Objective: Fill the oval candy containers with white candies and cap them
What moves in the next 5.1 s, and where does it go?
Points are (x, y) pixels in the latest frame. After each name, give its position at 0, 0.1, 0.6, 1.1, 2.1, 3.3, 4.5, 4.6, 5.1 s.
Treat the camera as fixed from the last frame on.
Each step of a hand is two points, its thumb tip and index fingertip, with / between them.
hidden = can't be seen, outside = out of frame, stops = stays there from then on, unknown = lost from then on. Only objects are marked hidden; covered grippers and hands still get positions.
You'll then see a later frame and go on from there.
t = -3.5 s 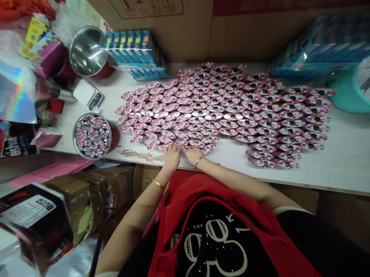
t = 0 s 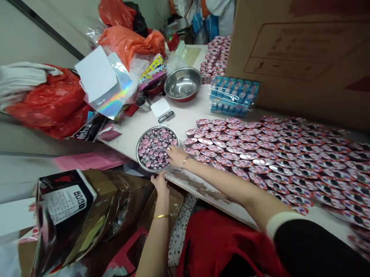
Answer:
steel bowl of pink caps: (157, 148) (157, 148) (154, 150) (167, 151) (222, 140) stops
handful of pink and silver caps: hidden hidden hidden (168, 142) (350, 177) (343, 144) (344, 136) (344, 135) (337, 135)
left hand: (163, 170)/(159, 170) (162, 169)/(160, 168) (166, 164)/(165, 161) (174, 174)/(172, 167) (364, 186)/(341, 172) (345, 136)/(341, 139) (287, 114)/(279, 111) (287, 114)/(279, 112) (332, 131)/(328, 130)
right hand: (168, 159)/(167, 152) (163, 161)/(160, 151) (156, 150)/(152, 146) (166, 148)/(165, 137) (350, 184)/(338, 172) (347, 134)/(332, 134) (348, 126)/(335, 129) (346, 125)/(335, 127) (343, 123)/(330, 126)

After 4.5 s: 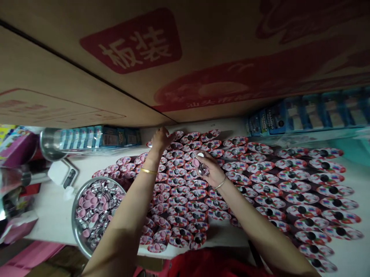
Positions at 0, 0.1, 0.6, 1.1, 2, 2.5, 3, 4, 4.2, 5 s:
handful of pink and silver caps: (200, 166) (200, 165) (196, 166) (195, 165) (191, 171) (189, 174) (190, 180) (193, 195) (192, 200) (194, 208)
left hand: (175, 135)/(168, 133) (175, 134)/(168, 133) (192, 161)/(191, 160) (171, 145)/(170, 146) (190, 166)/(186, 166) (176, 153)/(169, 157) (190, 176)/(189, 169) (189, 186)/(189, 181) (177, 173)/(175, 174) (185, 193)/(184, 196)

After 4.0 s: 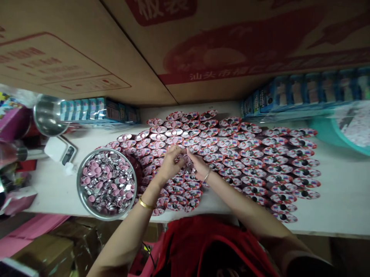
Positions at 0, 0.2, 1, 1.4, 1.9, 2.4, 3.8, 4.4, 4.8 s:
handful of pink and silver caps: (189, 164) (188, 168) (190, 175) (189, 176) (190, 180) (195, 185) (197, 195) (194, 212) (194, 209)
left hand: (186, 156)/(186, 154) (175, 149)/(173, 150) (182, 163)/(181, 166) (175, 155)/(171, 155) (185, 169)/(185, 166) (179, 163)/(175, 168) (177, 172)/(173, 174) (175, 182)/(174, 186) (177, 180)/(173, 180)
right hand: (186, 149)/(185, 160) (185, 155)/(180, 162) (187, 157)/(185, 168) (188, 158)/(180, 167) (187, 163)/(183, 174) (191, 173)/(191, 178) (194, 175)/(189, 186) (185, 203)/(183, 200) (189, 201)/(189, 194)

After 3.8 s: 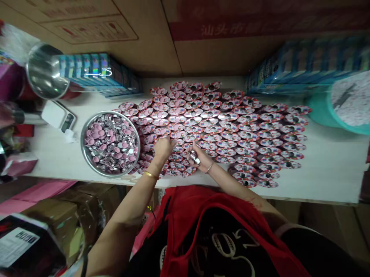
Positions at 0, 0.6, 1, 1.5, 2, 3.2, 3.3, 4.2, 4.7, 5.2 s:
handful of pink and silver caps: (194, 157) (190, 171) (191, 169) (190, 174) (200, 179) hidden hidden (190, 186) hidden hidden
left hand: (176, 141)/(172, 143) (174, 150)/(172, 154) (176, 149)/(171, 150) (182, 167)/(184, 159) (179, 152)/(178, 148) (175, 156)/(158, 142) (175, 156)/(157, 141) (187, 180)/(185, 179) (177, 172)/(175, 163) (178, 164)/(161, 150)
right hand: (193, 140)/(187, 151) (183, 163)/(181, 162) (186, 161)/(187, 158) (185, 167)/(187, 166) (193, 172)/(197, 171) (181, 169)/(176, 156) (182, 169)/(176, 156) (186, 181)/(179, 170) (188, 179)/(182, 167) (186, 180)/(179, 164)

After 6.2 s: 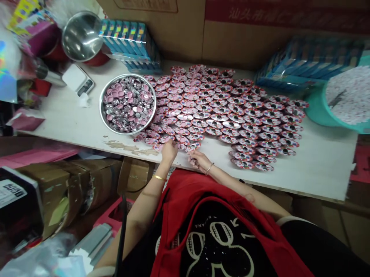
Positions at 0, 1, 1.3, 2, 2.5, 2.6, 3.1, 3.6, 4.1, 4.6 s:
handful of pink and silver caps: hidden hidden hidden hidden hidden hidden hidden hidden (125, 106) (138, 109)
left hand: (177, 145)/(177, 145) (179, 149)/(179, 143) (189, 159)/(192, 158) (193, 145)/(189, 146) (196, 137)/(195, 137) (195, 136)/(192, 136) unknown
right hand: (190, 153)/(187, 155) (183, 152)/(184, 146) (191, 154)/(188, 156) (194, 150)/(195, 143) (205, 133)/(202, 131) (198, 140)/(199, 134) (196, 144)/(197, 138) (124, 114)/(115, 102) (124, 106)/(121, 103) (131, 107)/(135, 108)

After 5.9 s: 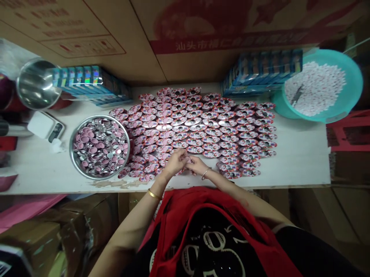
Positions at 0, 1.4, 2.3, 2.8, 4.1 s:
handful of pink and silver caps: (188, 160) (187, 146) (188, 142) (206, 146) (200, 158)
left hand: (188, 157)/(187, 157) (181, 137)/(179, 138) (188, 138)/(186, 139) (190, 138)/(189, 137) (203, 158)/(201, 157)
right hand: (182, 164)/(185, 163) (185, 146)/(182, 141) (187, 142)/(184, 130) (207, 136)/(203, 140) (199, 162)/(200, 143)

